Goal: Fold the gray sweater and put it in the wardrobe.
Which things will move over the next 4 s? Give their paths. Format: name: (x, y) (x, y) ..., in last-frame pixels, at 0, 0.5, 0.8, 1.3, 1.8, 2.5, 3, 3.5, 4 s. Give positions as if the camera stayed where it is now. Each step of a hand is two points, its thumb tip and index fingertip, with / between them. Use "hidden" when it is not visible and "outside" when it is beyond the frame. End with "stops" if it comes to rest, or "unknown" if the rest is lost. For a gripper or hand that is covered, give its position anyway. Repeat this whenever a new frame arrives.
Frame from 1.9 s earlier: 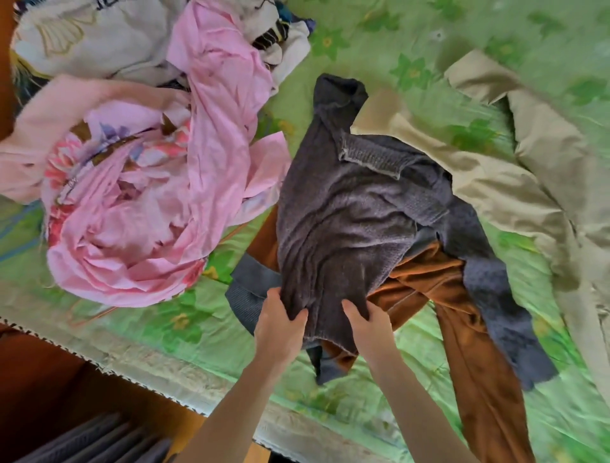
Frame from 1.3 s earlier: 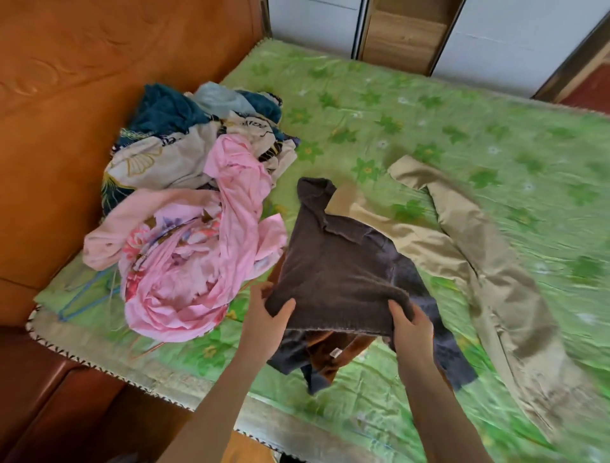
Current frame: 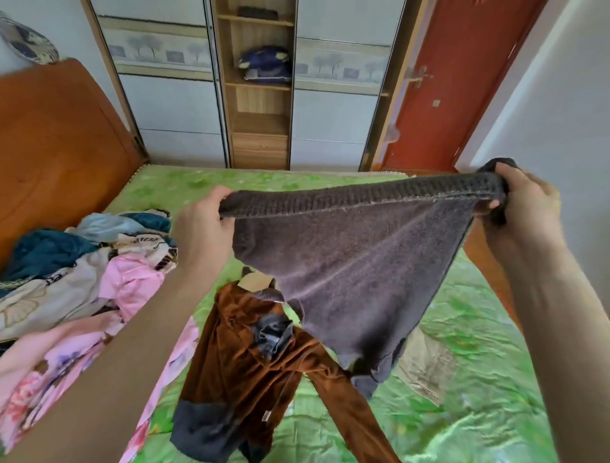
gray knit sweater: (357, 267) (362, 278) (363, 218) (376, 165) (362, 291) (362, 323) (362, 323) (359, 312) (362, 315)
left hand: (224, 212)/(232, 193) (323, 187)/(330, 181) (345, 88)/(354, 84) (358, 74)/(374, 60) (358, 295)/(362, 293) (369, 344)/(365, 337) (350, 274)/(345, 270) (333, 249)/(328, 244) (322, 249)/(319, 248)
right hand: (489, 171)/(491, 172) (495, 185)/(508, 187) (506, 97)/(516, 97) (523, 88)/(531, 88) (469, 291)/(468, 294) (462, 344)/(464, 345) (412, 280)/(413, 278) (385, 255)/(386, 246) (401, 252)/(406, 255)

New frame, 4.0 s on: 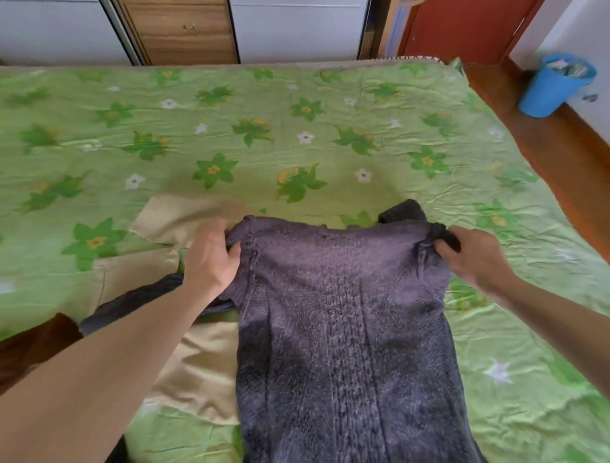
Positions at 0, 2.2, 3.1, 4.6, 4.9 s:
gray knit sweater: (345, 348) hidden (399, 399) (344, 372) (344, 355)

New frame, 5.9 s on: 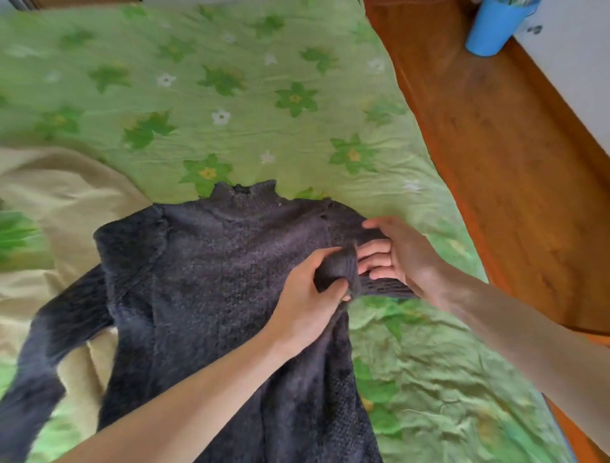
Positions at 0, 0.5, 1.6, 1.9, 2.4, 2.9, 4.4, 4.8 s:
gray knit sweater: (234, 329) (234, 348) (225, 345) (217, 354) (197, 351) (157, 357) (214, 351) (233, 337)
left hand: (342, 282)/(348, 255) (181, 245)/(190, 250) (86, 267)/(92, 267) (81, 306)/(59, 326) outside outside (135, 281)/(125, 277) (140, 251)/(123, 256)
right hand: (382, 226)/(364, 229) (357, 252)/(366, 227) (285, 268)/(286, 238) (175, 299)/(161, 268) (129, 313)/(140, 268) (70, 320)/(92, 273) (265, 228)/(267, 220) (326, 250)/(326, 253)

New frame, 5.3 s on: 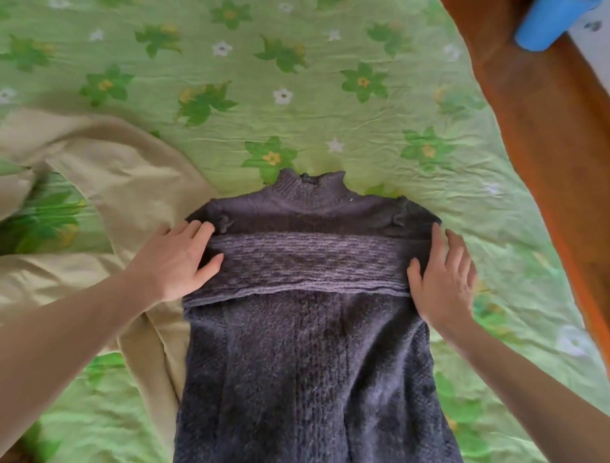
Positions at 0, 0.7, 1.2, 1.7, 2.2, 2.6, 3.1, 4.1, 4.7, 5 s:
gray knit sweater: (313, 329) (313, 335) (314, 351) (313, 347) (316, 334) (323, 402) (331, 439) (329, 450) (320, 328) (319, 321)
left hand: (221, 252)/(205, 238) (189, 217)/(208, 215) (224, 243)/(217, 242) (246, 246)/(235, 240) (258, 230)/(256, 203) (264, 350)/(256, 305) outside outside (181, 324)/(175, 336) (172, 304)/(200, 307)
right hand: (416, 262)/(441, 229) (409, 237)/(410, 226) (398, 238)/(407, 248) (392, 247)/(392, 227) (382, 226)/(379, 199) (397, 344)/(402, 306) outside/(470, 462) outside (446, 299)/(456, 311) (449, 292)/(425, 293)

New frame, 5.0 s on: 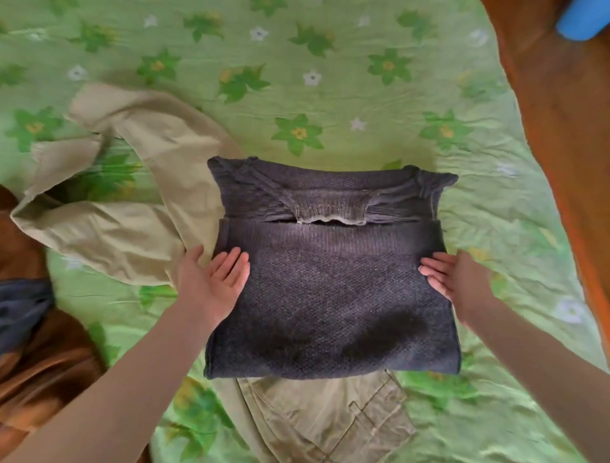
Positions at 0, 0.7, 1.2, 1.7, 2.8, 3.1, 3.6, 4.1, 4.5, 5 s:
gray knit sweater: (332, 272) (330, 272) (331, 275) (343, 349) (337, 260) (332, 262) (340, 262) (335, 263) (338, 261) (287, 255)
left hand: (211, 245)/(232, 252) (271, 367)/(275, 319) (204, 386)/(235, 324) (196, 414)/(242, 376) (209, 203)/(206, 212) (248, 211)/(235, 198) (296, 251)/(277, 210) (360, 269)/(353, 230) (379, 265)/(376, 245) (296, 236)/(294, 216)
right hand: (452, 257)/(430, 257) (405, 354)/(393, 315) (468, 368)/(425, 333) outside/(467, 444) (462, 220)/(462, 224) (418, 231)/(418, 214) (401, 246)/(421, 223) (432, 249)/(463, 230) (426, 242)/(447, 241) (333, 224)/(317, 215)

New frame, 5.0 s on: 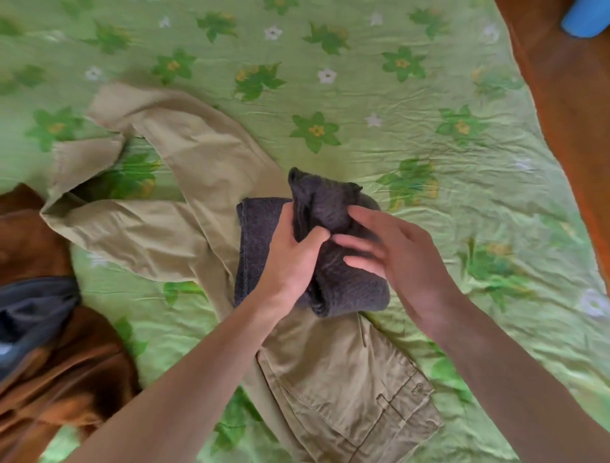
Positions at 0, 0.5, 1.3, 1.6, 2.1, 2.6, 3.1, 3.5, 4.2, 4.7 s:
gray knit sweater: (319, 248) (289, 249) (293, 239) (298, 213) hidden hidden hidden hidden hidden hidden
left hand: (327, 230)/(324, 210) (260, 227)/(243, 234) (256, 209)/(259, 225) (215, 145)/(229, 165) unknown
right hand: (367, 216)/(349, 208) (289, 253)/(296, 219) (314, 218)/(335, 216) (360, 155)/(382, 158) unknown

